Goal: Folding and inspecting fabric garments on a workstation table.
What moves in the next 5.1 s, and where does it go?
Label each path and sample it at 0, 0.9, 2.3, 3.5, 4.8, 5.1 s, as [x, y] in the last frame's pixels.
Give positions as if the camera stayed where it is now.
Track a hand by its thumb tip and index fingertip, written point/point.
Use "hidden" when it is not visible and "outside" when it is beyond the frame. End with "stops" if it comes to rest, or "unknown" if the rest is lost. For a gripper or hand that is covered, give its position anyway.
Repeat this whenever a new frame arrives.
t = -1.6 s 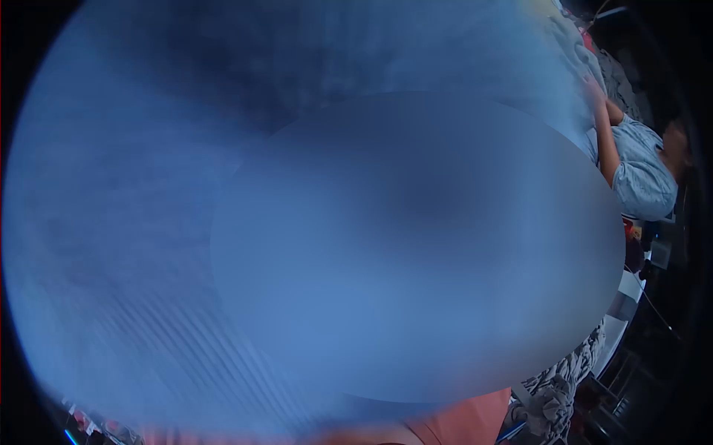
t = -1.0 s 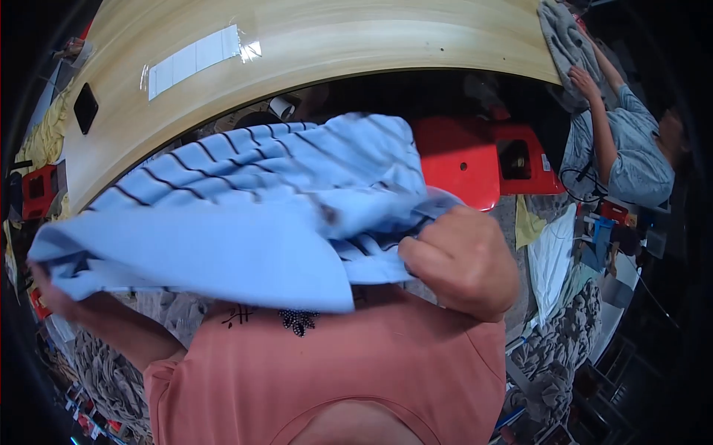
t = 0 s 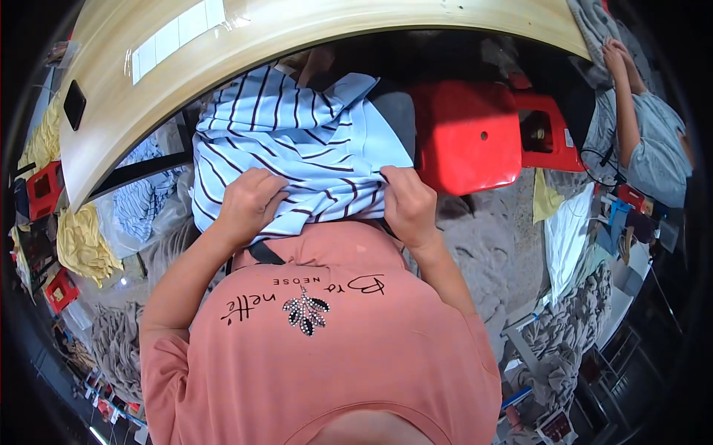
light blue striped collared shirt: [295, 150] [291, 130] [261, 140] [302, 148] [243, 141] [241, 134]
left hand: [283, 197]/[283, 184] [326, 180]/[333, 177] [283, 129]/[289, 140] [261, 150]/[266, 131] [266, 185]/[262, 165] [260, 159]/[262, 163]
right hand: [394, 186]/[387, 174] [339, 193]/[339, 184] [346, 166]/[353, 156] [274, 173]/[274, 167] [289, 150]/[289, 152] [284, 141]/[288, 137]

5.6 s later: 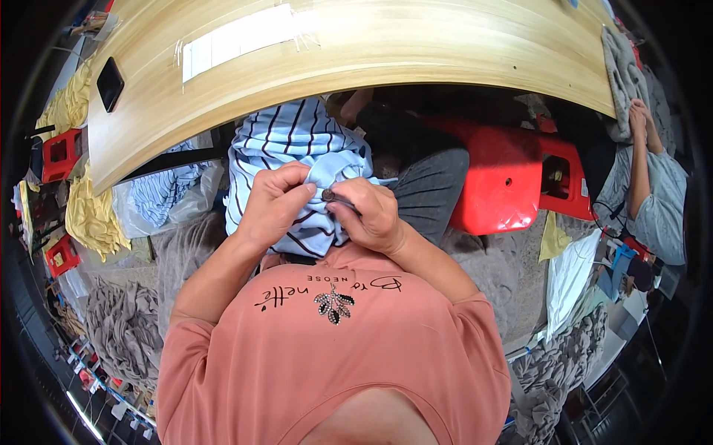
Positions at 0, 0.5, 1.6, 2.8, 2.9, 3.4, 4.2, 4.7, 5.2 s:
light blue striped collared shirt: [299, 161] [299, 160] [309, 162] [300, 162] [301, 165] [300, 158] [302, 162] [299, 162] [285, 177]
left hand: [314, 188]/[320, 185] [314, 177]/[315, 177] [323, 178]/[321, 181] [317, 212]/[311, 220] [317, 209]/[309, 219] [323, 196]/[318, 202] [309, 198]/[307, 202] [307, 200]/[303, 201] [313, 210]/[313, 210]
right hand: [330, 206]/[336, 186] [333, 206]/[328, 184] [352, 208]/[344, 187] [343, 227]/[335, 213] [339, 229]/[332, 214] [334, 234]/[328, 220] [318, 213]/[321, 209] [322, 210]/[325, 202] [331, 225]/[332, 215]

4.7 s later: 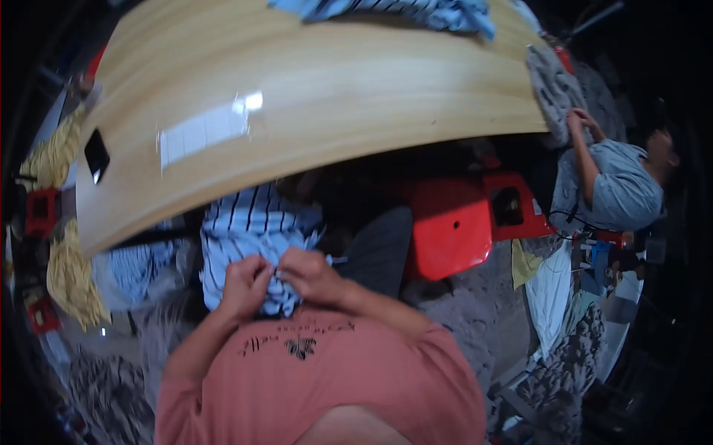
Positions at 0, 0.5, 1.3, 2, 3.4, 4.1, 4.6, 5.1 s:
light blue striped collared shirt: [261, 239] [250, 252] [248, 248] [247, 241] [255, 245] [255, 249] stops
left hand: [271, 271]/[267, 272] [275, 278]/[275, 278] [266, 281]/[269, 272] [270, 258]/[272, 252] [276, 277]/[273, 277] [272, 280]/[274, 284] stops
right hand: [283, 278]/[285, 271] [291, 289]/[291, 280] [283, 281]/[281, 271] [286, 257]/[283, 251] [295, 289]/[288, 279] [293, 298]/[285, 286] [287, 295]/[287, 288] [288, 287]/[282, 280]

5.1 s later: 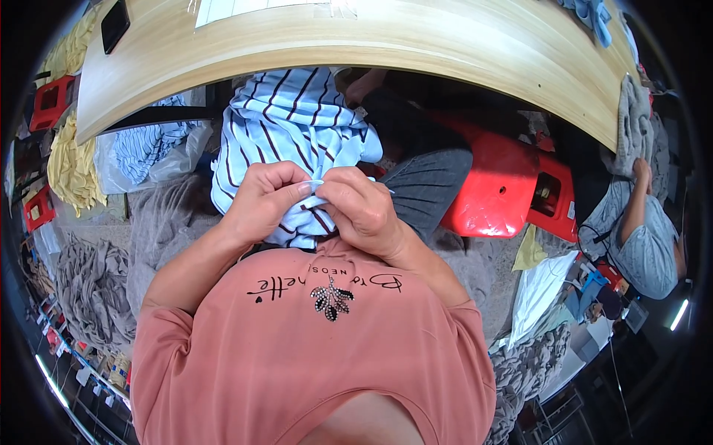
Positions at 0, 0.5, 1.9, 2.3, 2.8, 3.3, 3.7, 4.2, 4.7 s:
left hand: [308, 187]/[311, 191] [312, 188]/[314, 193] [291, 193]/[301, 183] [293, 195]/[304, 181] [230, 196]/[237, 186] [278, 192]/[273, 191] [283, 164]/[292, 153] [299, 183]/[301, 184] [295, 165]/[293, 170]
right hand: [328, 199]/[325, 191] [339, 210]/[330, 202] [316, 195]/[316, 184] [325, 182]/[321, 176] [327, 188]/[315, 174] [310, 230]/[292, 208] [343, 184]/[336, 177] [316, 201]/[326, 193] [362, 172]/[363, 147]

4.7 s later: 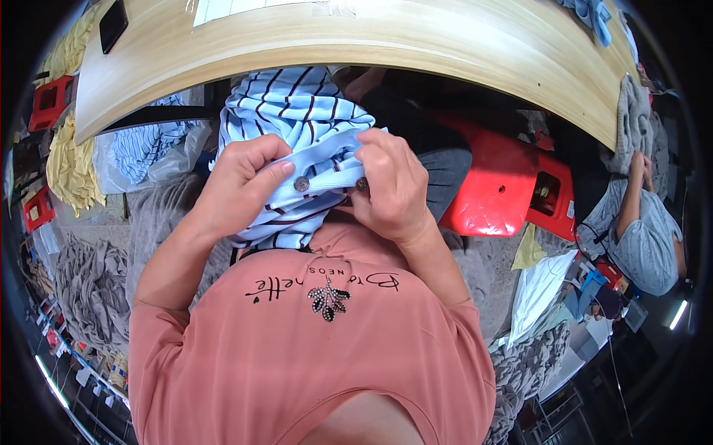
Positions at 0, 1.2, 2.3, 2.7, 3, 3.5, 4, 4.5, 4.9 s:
light blue striped collared shirt: [296, 147] [292, 150] [320, 150] [322, 146] [325, 148] [325, 117] [343, 160] [303, 144] [261, 123]
left hand: [291, 165]/[289, 170] [289, 184]/[294, 179] [288, 180]/[287, 179] [281, 166]/[282, 170] [280, 172]/[283, 175] [269, 120]/[279, 121] [308, 172]/[307, 177] [293, 175]/[291, 175] [259, 158]/[259, 157]
right hand: [359, 172]/[359, 147] [320, 214]/[311, 192] [306, 214]/[309, 197] [305, 205]/[306, 191] [300, 198]/[305, 190] [296, 174]/[302, 159] [315, 203]/[308, 192] [303, 187]/[307, 175] [270, 167]/[272, 158]

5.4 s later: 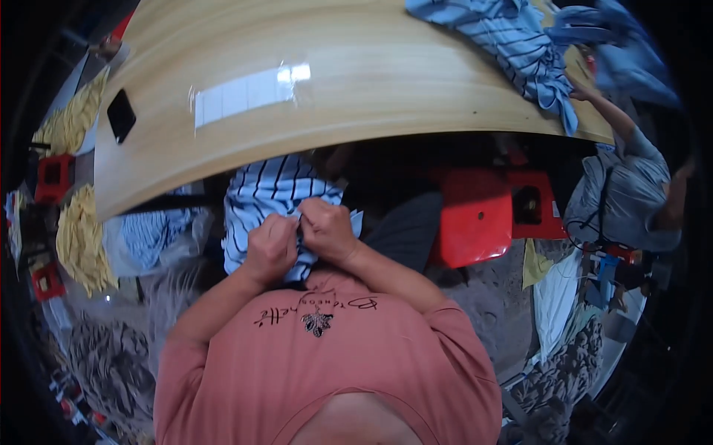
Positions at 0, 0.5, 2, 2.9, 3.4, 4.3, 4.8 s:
light blue striped collared shirt: [281, 206] [282, 225] stops
left hand: [292, 226]/[295, 225] [250, 259]/[251, 249] [296, 246]/[297, 248] [291, 246]/[291, 245] [293, 248]/[295, 249] [263, 252]/[260, 251] [303, 235]/[299, 230]
right hand: [303, 215]/[303, 215] [311, 252]/[304, 248] [307, 252]/[302, 246] [303, 243]/[307, 240] [309, 245]/[307, 244] [316, 250]/[311, 241] [317, 246]/[321, 238]

